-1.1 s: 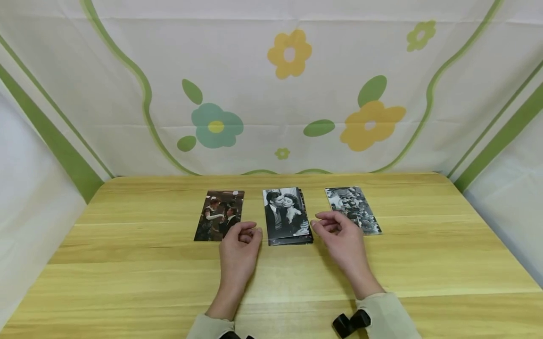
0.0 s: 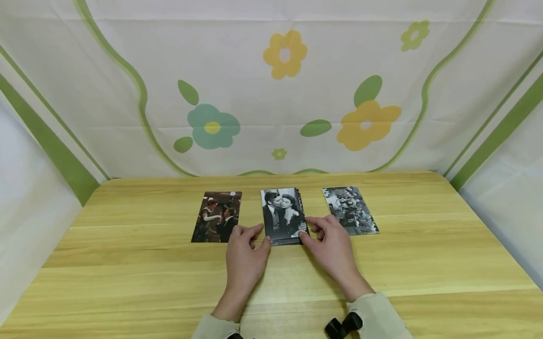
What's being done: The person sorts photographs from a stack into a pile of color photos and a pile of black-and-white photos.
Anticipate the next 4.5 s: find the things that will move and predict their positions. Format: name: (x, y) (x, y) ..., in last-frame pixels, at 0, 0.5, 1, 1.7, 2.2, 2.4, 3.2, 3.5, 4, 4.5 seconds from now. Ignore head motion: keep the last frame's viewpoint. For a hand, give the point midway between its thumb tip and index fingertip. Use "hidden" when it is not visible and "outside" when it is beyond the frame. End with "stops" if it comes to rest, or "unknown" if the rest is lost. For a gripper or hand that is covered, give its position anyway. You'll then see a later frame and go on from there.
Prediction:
black-and-white photo of a couple: (283, 214) (282, 215) (282, 215) (280, 213) (280, 204) (280, 204) (329, 201) (347, 202) (358, 202) (355, 207)
left hand: (266, 234) (267, 234) (267, 234) (264, 231) (260, 224) (260, 224) (317, 217) (337, 218) (348, 217) (346, 221)
right hand: (304, 228) (304, 229) (303, 228) (302, 227) (301, 220) (302, 219) (354, 206) (374, 206) (385, 208) (380, 212)

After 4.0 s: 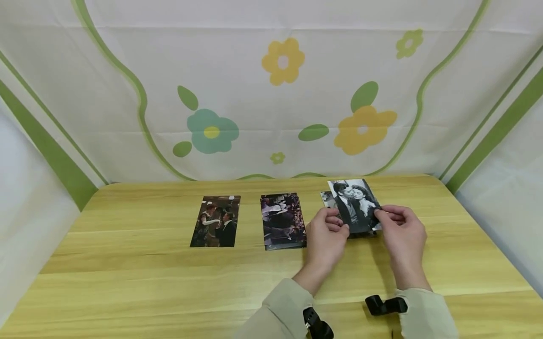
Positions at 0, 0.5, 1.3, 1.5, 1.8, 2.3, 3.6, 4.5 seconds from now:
black-and-white photo of a couple: (356, 205) (353, 210) (346, 214) stops
left hand: (346, 220) (344, 224) (337, 228) (337, 228) (337, 229) (334, 225) (246, 233) (253, 232)
right hand: (382, 210) (377, 215) (368, 220) (369, 220) (369, 221) (374, 209) (315, 219) (308, 222)

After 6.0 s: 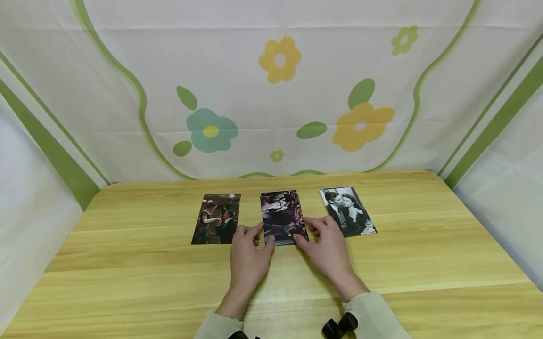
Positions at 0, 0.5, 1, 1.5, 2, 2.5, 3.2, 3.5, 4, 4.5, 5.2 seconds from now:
purple-toned color photo: (283, 217) (284, 213) (283, 205) (283, 205) (281, 206) (282, 206) (279, 206) (266, 206) (224, 207) (215, 212) (216, 218)
left hand: (268, 233) (268, 230) (266, 223) (265, 223) (263, 223) (263, 222) (259, 223) (245, 222) (201, 223) (189, 227) (191, 234)
right hand: (299, 229) (300, 227) (302, 220) (303, 220) (302, 221) (301, 220) (298, 223) (285, 224) (243, 225) (230, 228) (230, 234)

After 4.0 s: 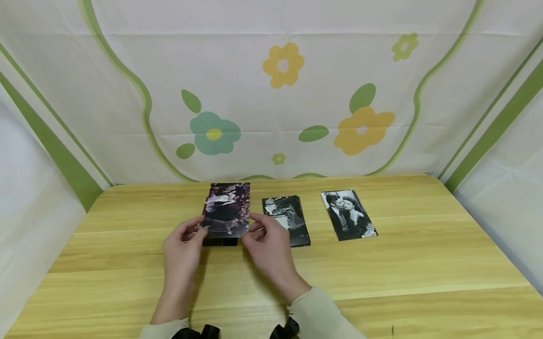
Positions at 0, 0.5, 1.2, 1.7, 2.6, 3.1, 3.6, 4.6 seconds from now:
purple-toned color photo: (227, 209) (217, 214) (219, 220) stops
left hand: (203, 224) (192, 228) (194, 235) (192, 235) (230, 225) (262, 231) (269, 237) (268, 230)
right hand: (245, 227) (232, 230) (232, 235) (233, 237) (270, 225) (306, 221) (305, 228) (302, 224)

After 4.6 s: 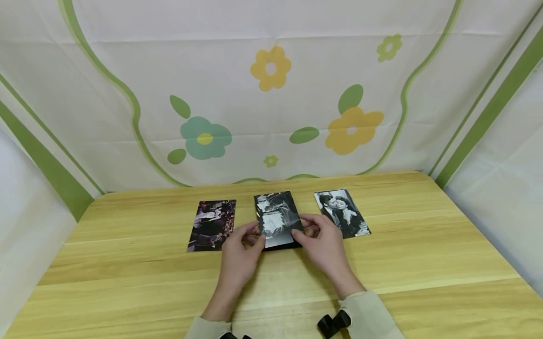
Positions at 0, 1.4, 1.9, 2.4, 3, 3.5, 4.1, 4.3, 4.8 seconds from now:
dark black-and-white photo with a white patch: (279, 218) (311, 207) (346, 203) (344, 211) stops
left hand: (262, 232) (295, 218) (333, 213) (333, 219) (330, 225) (328, 224) (274, 228) (249, 233) (247, 237)
right hand: (295, 225) (330, 207) (369, 204) (364, 215) (362, 217) (360, 212) (318, 208) (308, 212) (302, 217)

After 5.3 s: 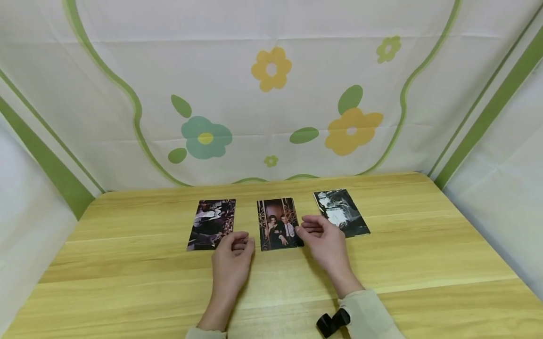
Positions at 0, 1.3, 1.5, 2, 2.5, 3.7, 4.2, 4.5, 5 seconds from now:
color photo of two seated people: (279, 223) (279, 223) (278, 223) (281, 224) (280, 224) (275, 214) (257, 214) (221, 219) (205, 221)
left hand: (250, 240) (263, 240) (263, 240) (265, 238) (265, 237) (251, 224) (233, 223) (197, 227) (180, 231)
right hand: (299, 225) (293, 232) (292, 233) (296, 230) (291, 232) (291, 217) (274, 218) (239, 224) (222, 227)

